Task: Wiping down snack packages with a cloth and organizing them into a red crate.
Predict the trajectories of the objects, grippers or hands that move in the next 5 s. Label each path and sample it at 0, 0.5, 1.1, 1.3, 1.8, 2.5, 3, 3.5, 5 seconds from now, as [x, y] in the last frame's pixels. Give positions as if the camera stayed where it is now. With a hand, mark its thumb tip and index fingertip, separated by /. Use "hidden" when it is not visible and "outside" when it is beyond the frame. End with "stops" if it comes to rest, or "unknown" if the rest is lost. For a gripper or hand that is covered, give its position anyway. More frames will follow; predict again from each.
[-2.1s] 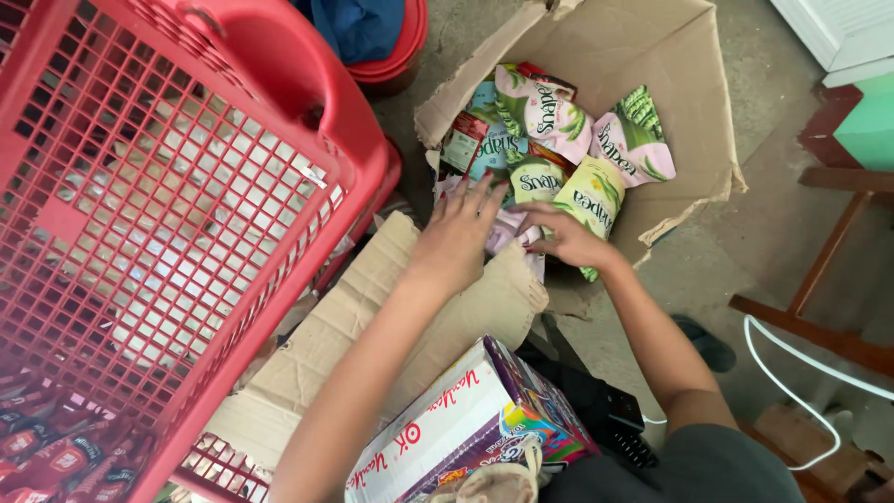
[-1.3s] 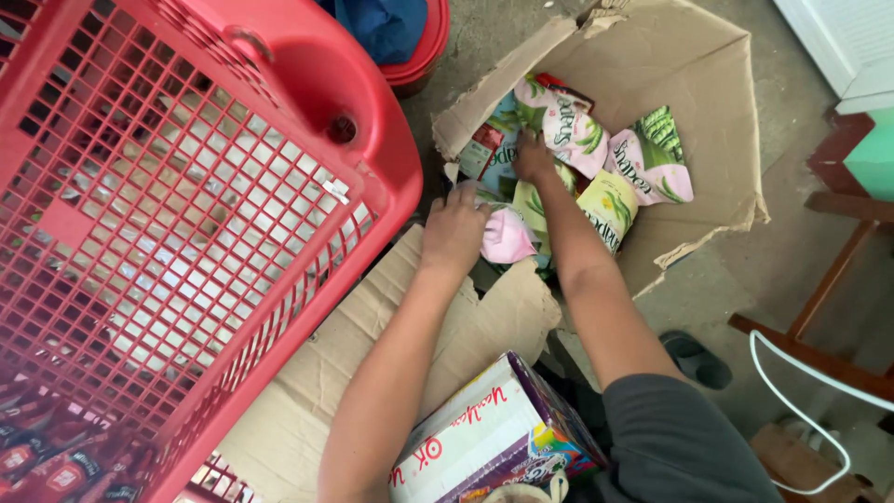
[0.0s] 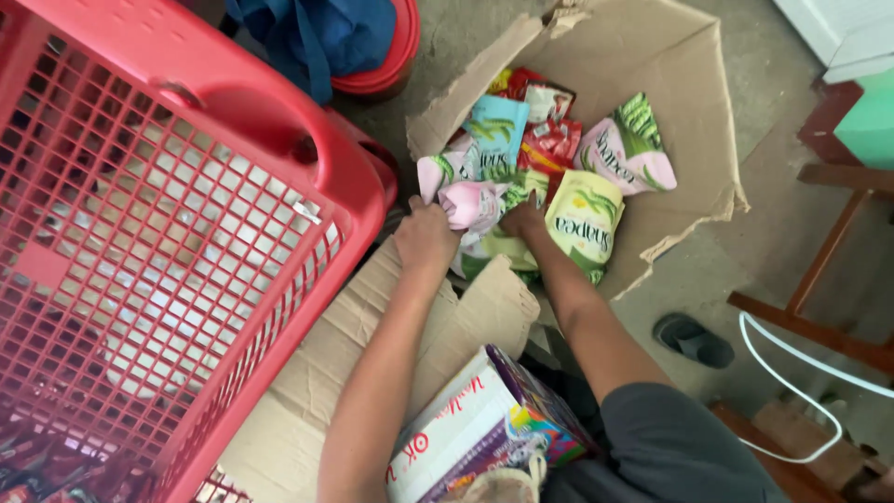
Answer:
red snack packet with barcode: [552, 142] [552, 142] [560, 135] [562, 132] [549, 134] [522, 180] [625, 150] [726, 254] outside
red snack packet: hidden hidden hidden hidden hidden hidden [574, 152] [618, 202] outside
pink Snapea bag: [472, 204] [469, 219] [473, 226] [473, 226] [469, 230] [465, 223] [474, 218] [512, 159] [512, 159]
pink Snapea bag: [447, 168] [451, 176] [458, 171] [458, 170] [453, 176] [446, 175] [442, 185] [394, 226] [394, 226]
yellow Snapea bag: [584, 219] [584, 219] [584, 219] [584, 219] [584, 219] [584, 219] [552, 230] [543, 298] hidden
light green Snapea bag: [511, 224] [522, 212] [526, 173] [526, 173] [526, 173] [526, 173] [526, 173] hidden hidden
left hand: [458, 230]/[438, 223] [450, 244]/[440, 236] [443, 241]/[440, 234] [444, 241]/[439, 235] [443, 247]/[437, 240] [443, 240]/[432, 233] [467, 253]/[449, 235] [477, 236]/[479, 204] outside
right hand: [499, 226]/[508, 217] [495, 205]/[501, 190] [539, 165]/[577, 134] [545, 157]/[589, 139] [519, 166]/[556, 149] [527, 198]/[528, 192] [593, 159]/[603, 150] [644, 210]/[659, 185] outside

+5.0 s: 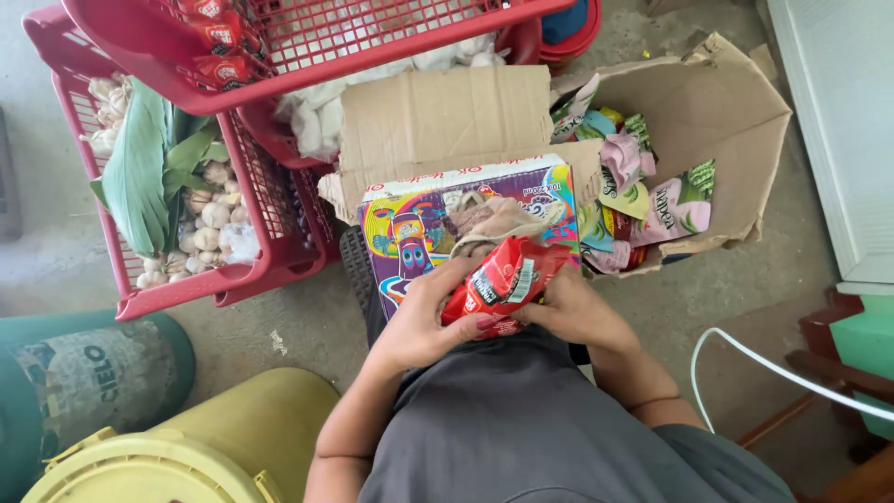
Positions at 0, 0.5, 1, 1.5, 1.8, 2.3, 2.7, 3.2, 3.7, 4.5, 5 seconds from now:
red snack packet with barcode: [500, 281] [403, 220] [391, 206] [416, 189] [429, 200] [432, 205] [433, 213] [407, 214] [327, 204] [399, 210] [423, 205]
red snack packet: [548, 263] [671, 183] hidden hidden hidden hidden hidden hidden hidden hidden hidden
beige star-patterned cloth: [496, 224] [496, 224] [496, 224] [482, 201] [465, 195] [466, 197] [489, 190] [470, 194] [463, 191] [488, 184] [508, 174]
left hand: [489, 325]/[484, 263] [388, 248]/[387, 205] [392, 223]/[377, 200] [426, 227]/[391, 179] [439, 239]/[408, 190] [446, 245]/[420, 180] [433, 253]/[410, 192] [383, 256]/[385, 191] [314, 256]/[289, 174] [393, 263]/[389, 160] [395, 197]/[423, 170]
right hand: [508, 312]/[496, 272] [685, 198]/[697, 196] [631, 180]/[630, 169] [491, 194]/[496, 154] [454, 231]/[463, 184] [458, 229]/[456, 207] [499, 185]/[500, 143] [490, 237]/[488, 183] [487, 224]/[483, 196] [528, 157]/[545, 167] [435, 214]/[443, 172]

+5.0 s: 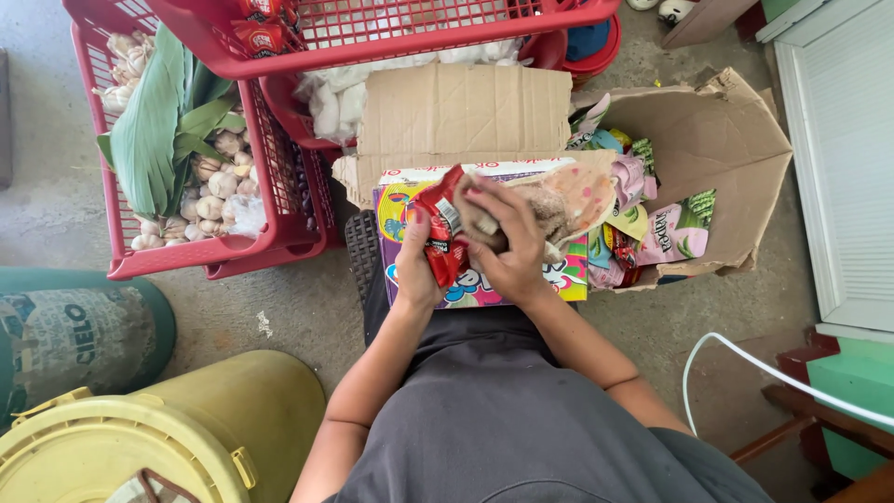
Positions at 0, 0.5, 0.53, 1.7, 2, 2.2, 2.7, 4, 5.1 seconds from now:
red snack packet with barcode: [443, 224] [454, 209] [452, 209] [443, 232] [439, 218] [451, 238] [455, 242] [426, 229] [427, 243]
beige star-patterned cloth: [542, 207] [544, 209] [545, 209] [541, 211] [529, 218] [546, 210] [554, 213] [547, 228] [544, 228]
left hand: [416, 212]/[446, 188] [449, 217]/[451, 169] [450, 216]/[450, 169] [402, 214]/[438, 212] [398, 216]/[432, 213] [413, 221]/[440, 214] [418, 221]/[443, 216] [365, 216]/[412, 203] [371, 229]/[400, 208]
right hand: [458, 236]/[472, 195] [479, 239]/[477, 187] [481, 242]/[478, 186] [474, 233]/[468, 215] [459, 257]/[455, 238] [476, 230]/[476, 207] [481, 227]/[481, 206] [456, 281]/[455, 268] [473, 265]/[472, 235]

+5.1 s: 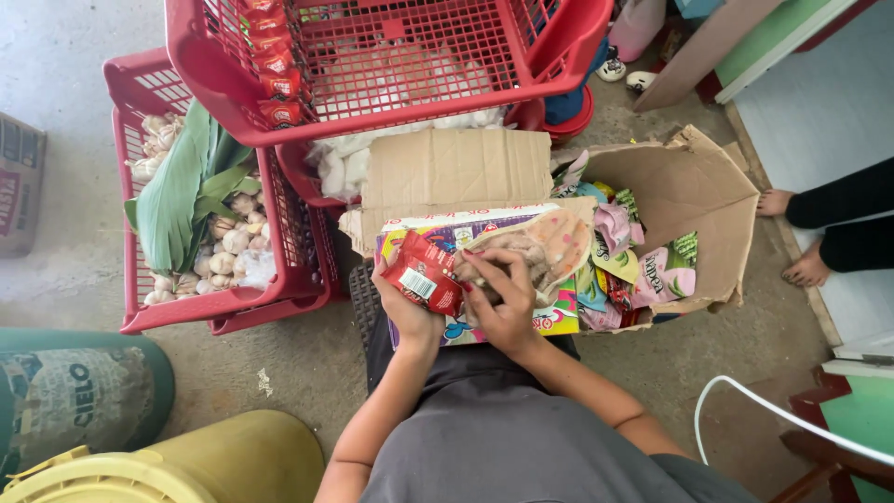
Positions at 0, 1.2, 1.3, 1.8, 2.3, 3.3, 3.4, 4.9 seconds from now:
red snack packet with barcode: [425, 272] [414, 267] [421, 271] [414, 258] [409, 262] [420, 259] [420, 264] [447, 282]
left hand: [372, 261]/[399, 241] [366, 262]/[399, 236] [369, 261]/[400, 235] [362, 258]/[391, 228] [359, 261]/[397, 234] [352, 244]/[414, 224] [361, 238]/[411, 234] [424, 239]/[433, 265]
right hand: [468, 289]/[465, 260] [465, 304]/[462, 288] [480, 277]/[480, 259] [461, 290]/[460, 269] [460, 283]/[458, 268] [468, 291]/[469, 275] [466, 300]/[466, 282] [469, 285]/[467, 267]

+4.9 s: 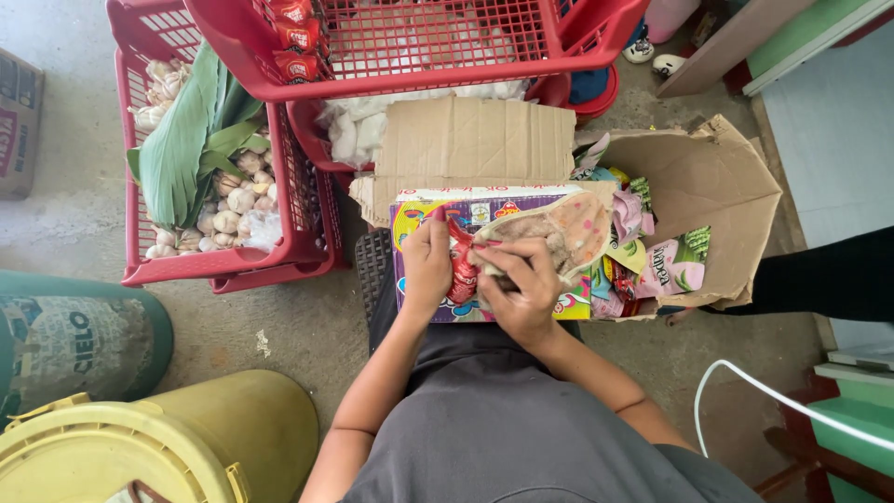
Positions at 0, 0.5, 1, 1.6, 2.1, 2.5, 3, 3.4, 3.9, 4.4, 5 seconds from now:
red snack packet with barcode: [460, 260] [428, 234] [421, 232] [428, 242] [425, 239] [448, 225] [417, 237] [438, 238] [447, 247] stops
left hand: [439, 214]/[446, 242] [392, 194]/[417, 206] [382, 198]/[404, 204] [383, 204]/[413, 200] [377, 210]/[401, 206] [387, 230]/[427, 194] [373, 211]/[413, 204] [396, 208]/[430, 210] [411, 218]/[440, 238] [405, 220]/[427, 234] [404, 218]/[432, 238]
right hand: [484, 265]/[485, 246] [460, 286]/[452, 272] [460, 291]/[453, 276] [461, 286]/[455, 270] [470, 296]/[464, 241] [472, 270]/[477, 235] [488, 298]/[481, 265] [457, 293]/[456, 277] [473, 286]/[474, 266] stops

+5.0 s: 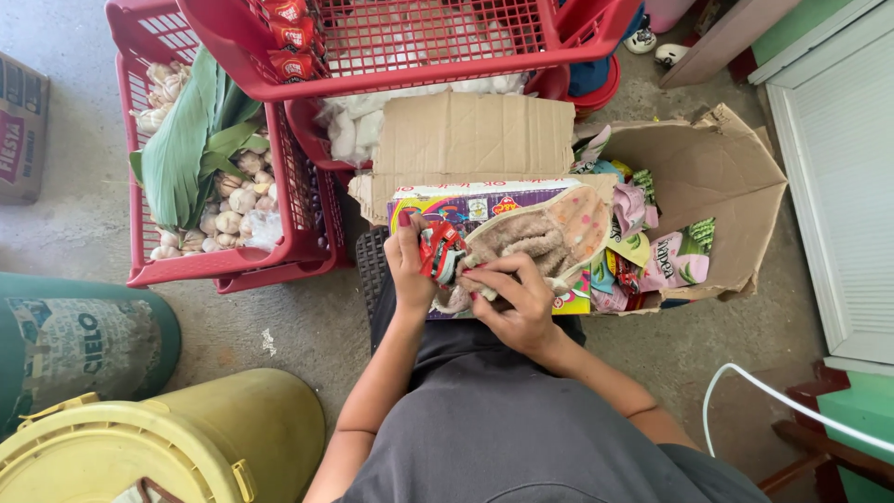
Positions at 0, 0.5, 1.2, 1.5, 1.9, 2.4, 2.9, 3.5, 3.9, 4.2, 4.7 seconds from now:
red snack packet with barcode: [441, 251] [446, 253] [423, 243] [403, 244] [427, 241] [419, 247] [418, 249] [414, 246] [425, 250] [449, 263] [443, 263]
left hand: [403, 219]/[431, 238] [417, 213]/[442, 239] [400, 216]/[424, 212] [375, 216]/[395, 215] [392, 207]/[423, 212] [368, 211]/[415, 223] [372, 212]/[406, 222] [352, 214]/[387, 223] [368, 214]/[402, 227] [419, 219]/[437, 240] [418, 219]/[439, 241]
right hand: [476, 289]/[473, 270] [473, 296]/[468, 279] [465, 288]/[462, 267] [467, 288]/[461, 269] [471, 278]/[464, 235] [473, 302]/[467, 264] [459, 300]/[455, 279] [458, 293]/[455, 272] [485, 291]/[484, 273] [470, 274]/[472, 253] [471, 278]/[471, 257]

